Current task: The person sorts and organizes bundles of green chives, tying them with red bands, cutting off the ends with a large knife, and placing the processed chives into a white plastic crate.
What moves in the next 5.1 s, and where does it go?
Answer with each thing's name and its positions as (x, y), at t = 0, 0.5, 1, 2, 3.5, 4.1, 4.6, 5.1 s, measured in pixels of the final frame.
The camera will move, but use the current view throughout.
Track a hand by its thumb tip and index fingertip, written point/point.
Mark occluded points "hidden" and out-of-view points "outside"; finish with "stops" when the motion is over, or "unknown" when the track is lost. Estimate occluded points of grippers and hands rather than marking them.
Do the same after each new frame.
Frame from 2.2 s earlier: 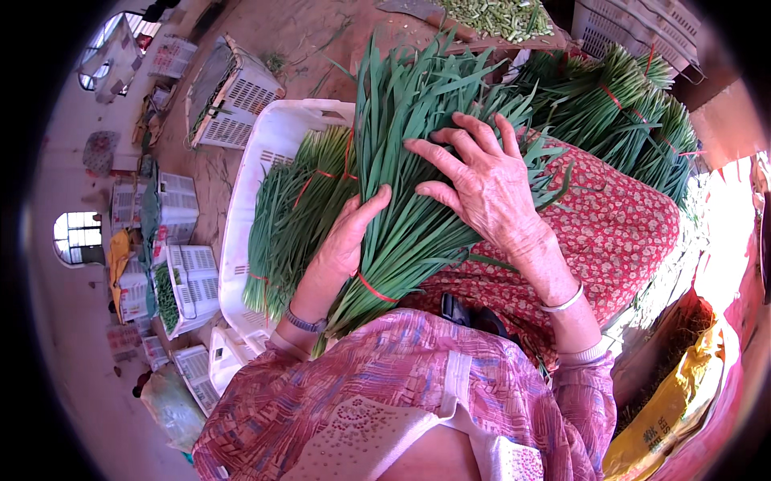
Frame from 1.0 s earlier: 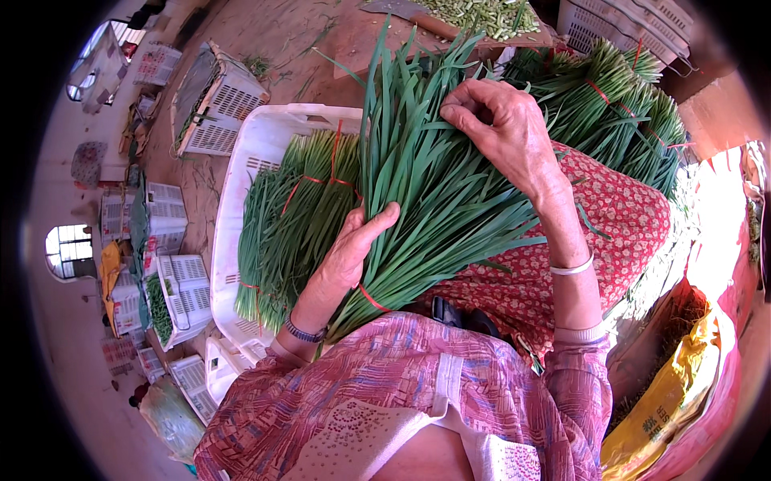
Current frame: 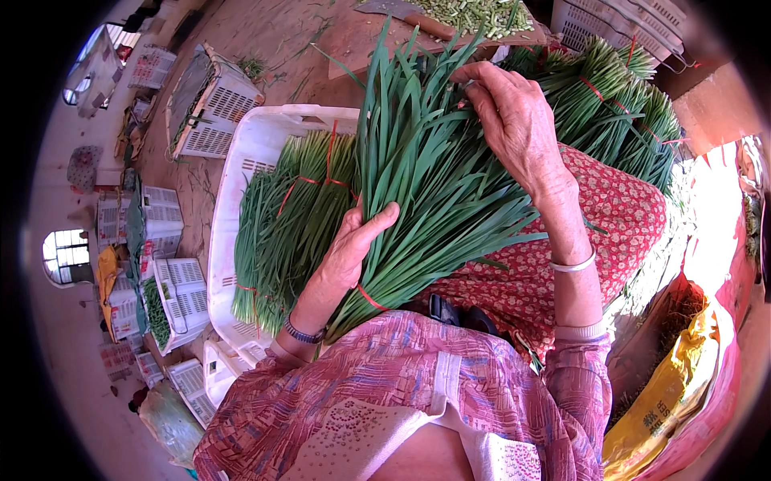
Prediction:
chive bundle tied with red band: (422, 204) (421, 205) (428, 203) (402, 85) (383, 273) (366, 149) outside (474, 130)
left hand: (393, 211)/(404, 198) (393, 209)/(405, 197) (398, 198)/(408, 181) (350, 127)/(361, 91) (399, 273)/(411, 213) (357, 60)/(374, 45) outside (412, 178)/(424, 173)
right hand: (473, 93)/(467, 80) (463, 97)/(462, 93) (515, 72)/(519, 69) (445, 109)/(439, 31) (414, 175)/(421, 168) (408, 106)/(452, 109) outside (418, 92)/(412, 109)

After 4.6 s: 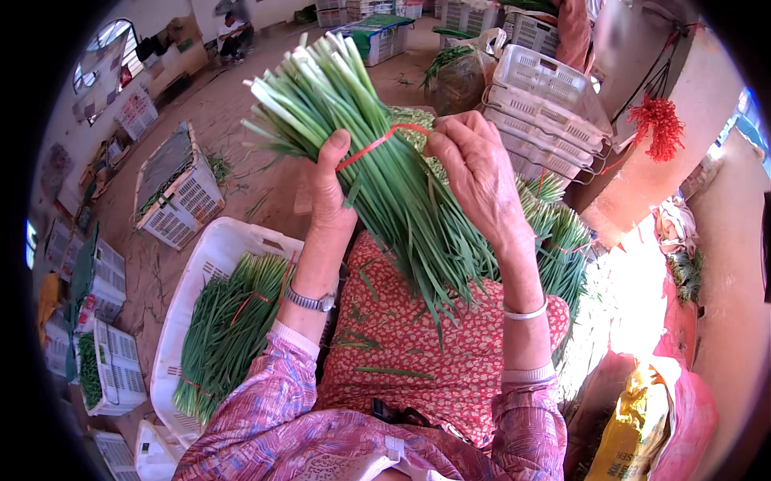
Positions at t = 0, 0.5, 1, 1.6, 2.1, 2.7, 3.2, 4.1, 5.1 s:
chive bundle tied with red band: (388, 183) (409, 272) (415, 256) (420, 273) (434, 273) (417, 256) (281, 260) (226, 272) (239, 292)
left hand: (346, 133)/(351, 111) (358, 309)/(366, 305) (379, 325)/(361, 265) (383, 302)/(376, 277) (391, 301)/(386, 283) (372, 250)/(387, 233) (229, 140)/(231, 126) (217, 231)/(226, 200) (240, 208)/(243, 195)
right hand: (436, 142)/(437, 146) (369, 240)/(363, 253) (408, 245)/(403, 253) (385, 263)/(376, 272) (397, 291)/(387, 304) (410, 276)/(411, 219) (227, 201)/(262, 123) (217, 268)/(239, 212) (239, 259)/(240, 251)

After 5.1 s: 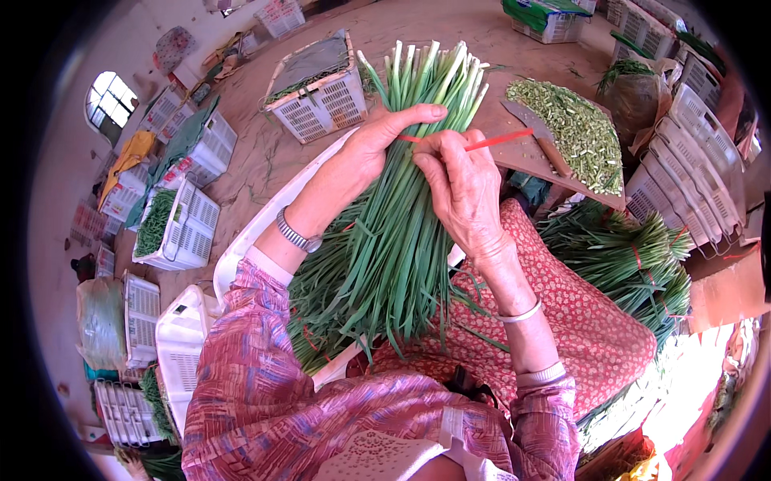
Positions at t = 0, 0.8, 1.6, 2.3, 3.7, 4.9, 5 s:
chive bundle tied with red band: (400, 198) (360, 217) (422, 262) (440, 248) (461, 171) (421, 148) (398, 150)
left hand: (439, 114)/(440, 104) (374, 186)/(406, 159) (471, 270)/(460, 192) (465, 242)/(484, 218) (501, 145)/(502, 168) (430, 125)/(432, 119) (410, 123)/(415, 111)
right hand: (420, 164)/(426, 156) (456, 207)/(482, 157) (484, 209)/(491, 211) (507, 195)/(502, 191) (555, 177)/(563, 172) (566, 157)/(572, 148) (565, 159)/(571, 146)

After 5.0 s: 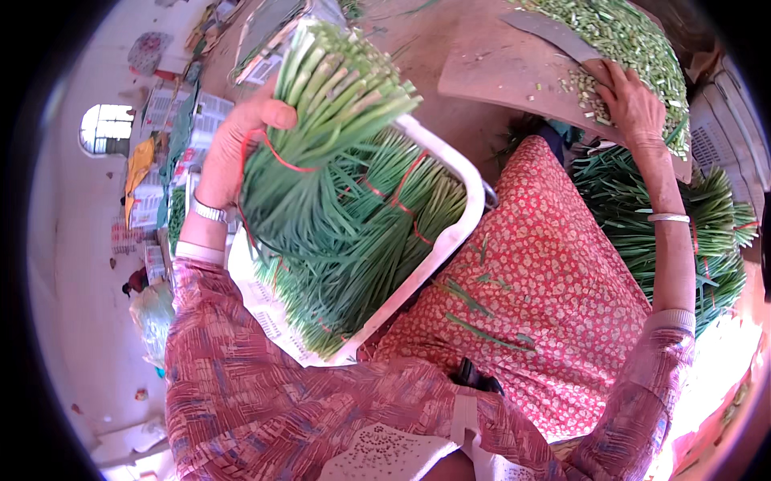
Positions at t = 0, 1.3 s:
chive bundle tied with red band: (311, 150) (362, 204)
large knife with wooden handle: (570, 44) (592, 65)
left hand: (300, 118)/(334, 70) (376, 141)/(379, 135)
right hand: (605, 86)/(612, 68) (644, 243)/(654, 224)

